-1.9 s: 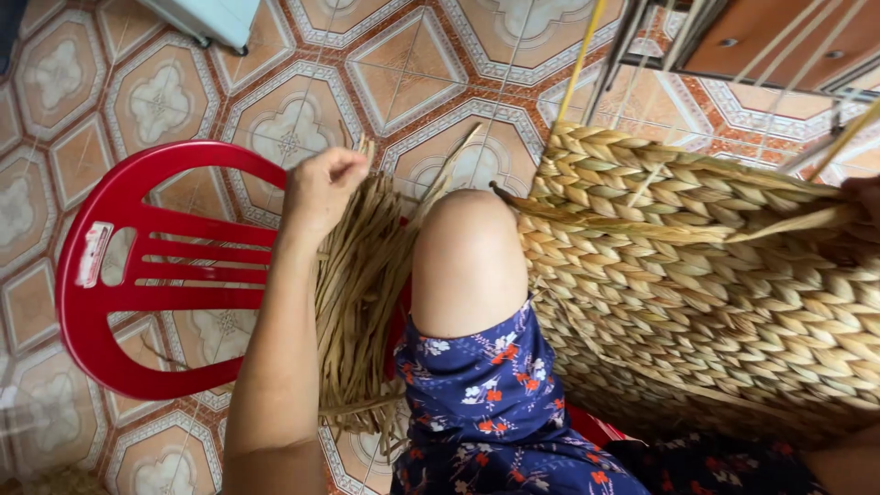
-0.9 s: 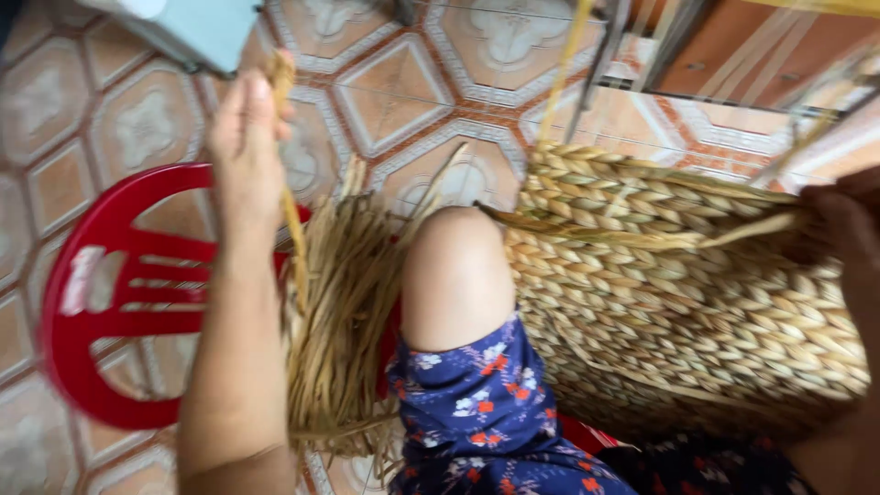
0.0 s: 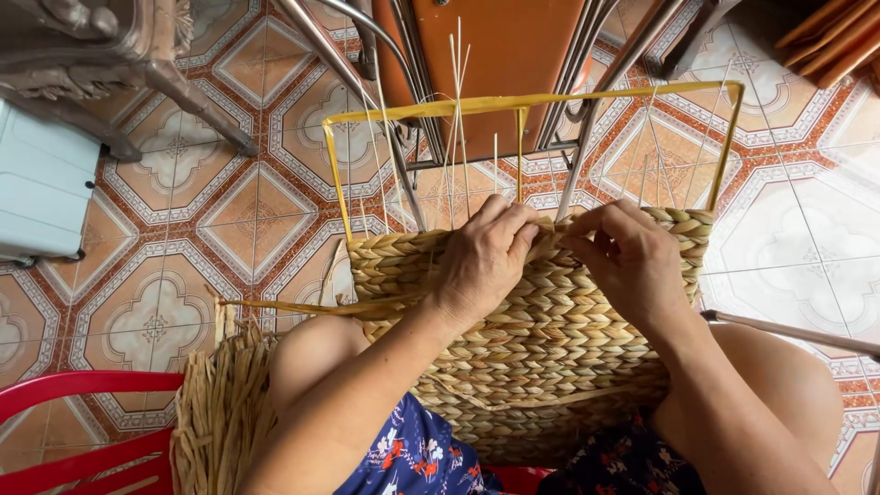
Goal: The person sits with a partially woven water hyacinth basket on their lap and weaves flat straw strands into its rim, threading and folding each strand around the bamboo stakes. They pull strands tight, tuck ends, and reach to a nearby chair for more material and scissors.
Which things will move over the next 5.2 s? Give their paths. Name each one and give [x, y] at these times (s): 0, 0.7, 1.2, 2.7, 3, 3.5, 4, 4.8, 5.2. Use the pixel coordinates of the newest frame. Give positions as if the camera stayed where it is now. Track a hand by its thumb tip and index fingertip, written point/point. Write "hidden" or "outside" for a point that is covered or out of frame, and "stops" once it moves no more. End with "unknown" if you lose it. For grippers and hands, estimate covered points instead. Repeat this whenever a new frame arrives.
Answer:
flat dried straw strand: [371, 305] [388, 304] [384, 312] [571, 138] [436, 173] [391, 250] [373, 271] [338, 219] [380, 297]
left hand: [537, 230]/[535, 219] [545, 226]/[533, 222] [516, 255]/[524, 223] [528, 246]/[506, 222] [410, 230]/[410, 227] [476, 295]/[452, 285] [482, 221]/[489, 202] [506, 227]/[521, 214] [467, 231]/[467, 210]
right hand: [568, 241]/[577, 233] [565, 256]/[570, 249] [555, 209]/[561, 202] [538, 208]/[538, 196] [551, 203]/[546, 189] [541, 214]/[539, 197] [515, 244]/[511, 208] [527, 214]/[524, 209] [516, 219]/[514, 213]

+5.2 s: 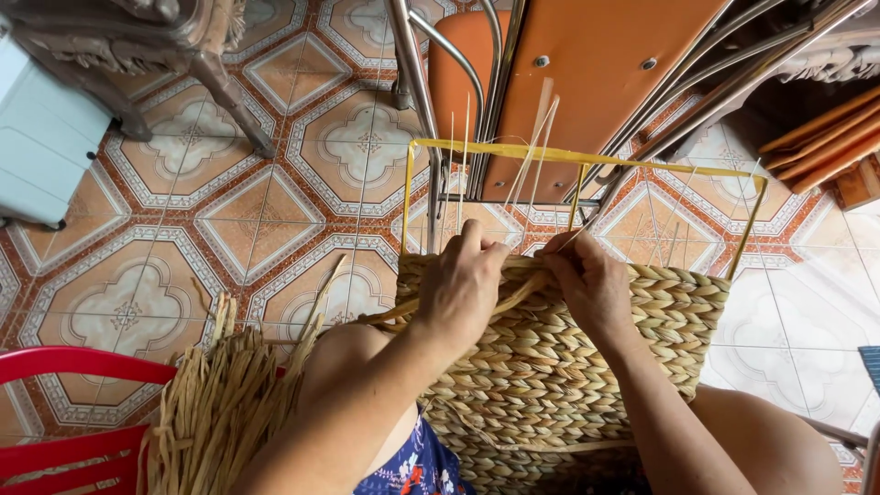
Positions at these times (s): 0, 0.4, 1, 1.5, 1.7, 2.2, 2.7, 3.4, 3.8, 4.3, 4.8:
flat dried straw strand: [406, 311] [382, 299] [472, 226] [453, 184] [473, 194] [392, 264] [355, 303] [469, 213] [476, 186] [387, 259] [343, 224]
left hand: [499, 260]/[504, 241] [495, 281]/[504, 265] [511, 257]/[492, 240] [523, 214]/[535, 234] [526, 252]/[524, 209] [502, 293]/[494, 244] [485, 248]/[468, 240] [487, 231]/[504, 250] [501, 247]/[503, 210] [481, 289]/[469, 262] [466, 251]/[444, 239]
right hand: [548, 257]/[546, 251] [586, 244]/[574, 240] [527, 261]/[527, 252] [549, 243]/[544, 245] [528, 247]/[518, 243] [528, 251]/[533, 247] [501, 260]/[501, 251] [521, 240]/[520, 237] [508, 245]/[504, 249] [516, 237]/[513, 238] [486, 264]/[487, 248]

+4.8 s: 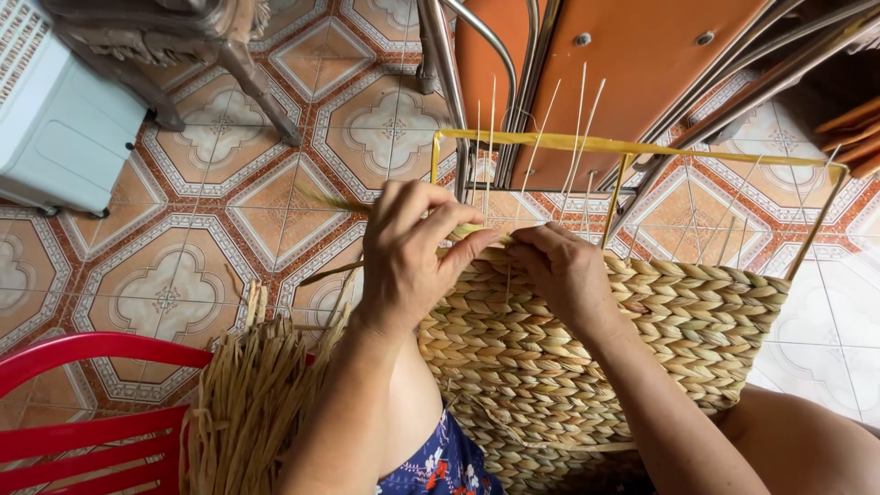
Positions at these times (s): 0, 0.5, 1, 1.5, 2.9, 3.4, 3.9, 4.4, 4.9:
flat dried straw strand: [369, 210] [533, 179] [602, 207] [539, 146] [425, 254] [425, 167] [448, 254] [371, 276] [431, 248]
left hand: [494, 239]/[472, 227] [496, 205]/[470, 151] [513, 247]/[506, 246] [495, 251]/[495, 213] [434, 271]/[421, 246] [485, 214]/[485, 219] [439, 241]/[427, 229] [451, 274]/[454, 240] [418, 247]/[413, 232]
right hand: [512, 253]/[514, 237] [537, 234]/[545, 223] [540, 227]/[542, 230] [519, 247]/[510, 240] [485, 266]/[481, 253] [507, 238]/[511, 231] [480, 249]/[473, 244] [518, 229]/[515, 232] [466, 267]/[461, 249]

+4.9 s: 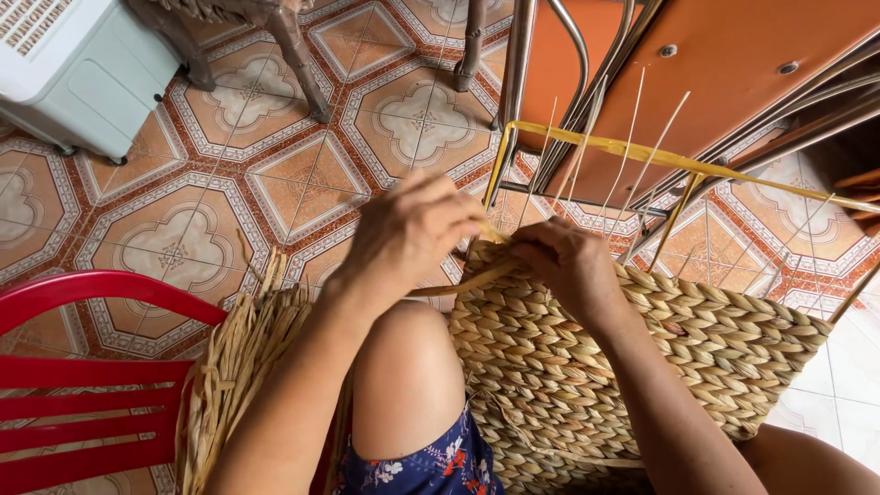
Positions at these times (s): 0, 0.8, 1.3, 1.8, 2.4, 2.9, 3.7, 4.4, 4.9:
woven water hyacinth basket on yellow frame: [630, 351] [623, 354] [623, 349] [620, 350] [620, 350] [628, 351] [549, 317] [511, 287] [499, 285]
flat dried straw strand: [488, 231] [496, 211] [479, 248] [395, 242] [508, 114] [416, 218] [438, 236] [402, 221] [394, 208]
left hand: [482, 226]/[480, 211] [501, 205]/[519, 208] [468, 243]/[472, 229] [448, 276]/[460, 243] [502, 229]/[503, 227] [472, 234]/[462, 237] [440, 226]/[430, 226] [395, 220]/[385, 224] [382, 210]/[375, 218]
right hand: [515, 255]/[511, 237] [535, 226]/[533, 227] [521, 237]/[516, 232] [499, 252]/[493, 233] [517, 232]/[519, 227] [500, 233]/[497, 226] [759, 430]/[752, 413] outside outside

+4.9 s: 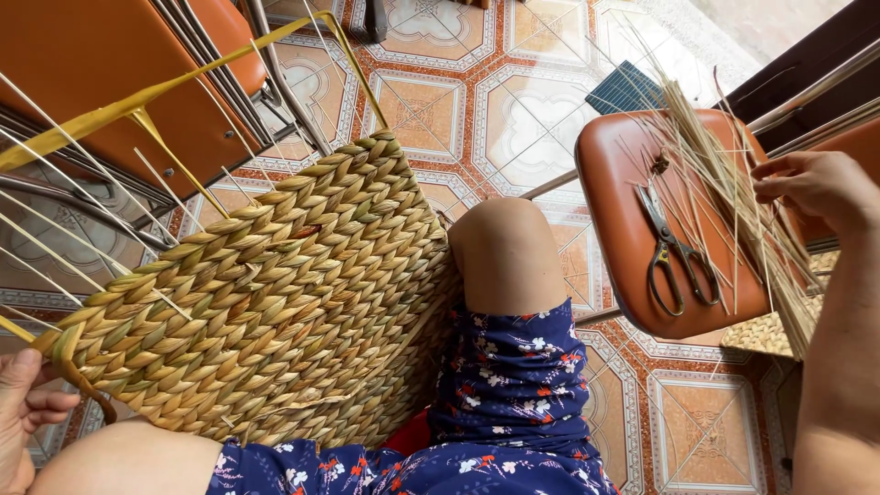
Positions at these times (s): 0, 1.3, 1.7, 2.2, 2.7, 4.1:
woven water hyacinth basket on yellow frame: [261, 289] [293, 285] [225, 329] [235, 311] [225, 326] [263, 306]
flat dried straw strand: [48, 344] [41, 337] outside [11, 361] outside [33, 369]
thin bamboo stake: [745, 165] hidden outside outside outside outside
left hand: [28, 361]/[41, 370] [57, 326]/[59, 327] [73, 356]/[97, 330] [114, 339]/[121, 340] outside/[36, 332] [124, 347]/[80, 356]
right hand: [758, 187]/[755, 178] [426, 45]/[410, 41] [32, 280]/[32, 285] outside [49, 294]/[61, 302] outside

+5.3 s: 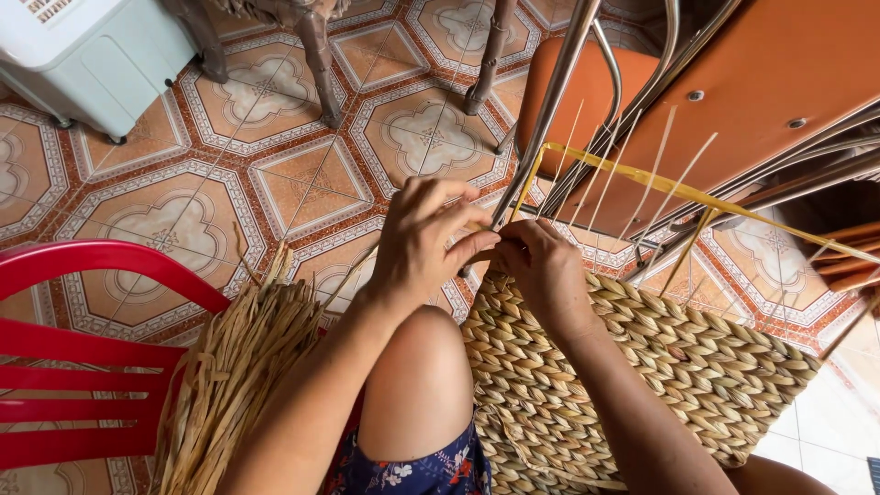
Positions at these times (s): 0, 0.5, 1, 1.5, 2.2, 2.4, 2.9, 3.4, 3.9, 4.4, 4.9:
flat dried straw strand: [481, 247] [530, 185] [462, 233] [452, 193] [463, 207] [451, 200] [442, 211] [441, 209] [534, 330] [528, 344] [528, 344]
left hand: [492, 239]/[481, 226] [508, 209]/[522, 209] [438, 224]/[440, 212] [497, 250]/[496, 252] [497, 241]/[503, 244] [511, 247]/[517, 241] [504, 242]/[505, 220] [500, 248]/[509, 236] [494, 235]/[517, 222] [505, 228]/[507, 218] [511, 241]/[526, 238]
right hand: [501, 244]/[505, 237] [523, 221]/[527, 220] [544, 194]/[537, 198] [481, 217]/[485, 218] [526, 225]/[522, 215] [530, 225]/[535, 200] [523, 242]/[552, 195] [519, 227]/[518, 222] [516, 329]/[511, 312] [529, 243]/[524, 230] [549, 259]/[563, 241]

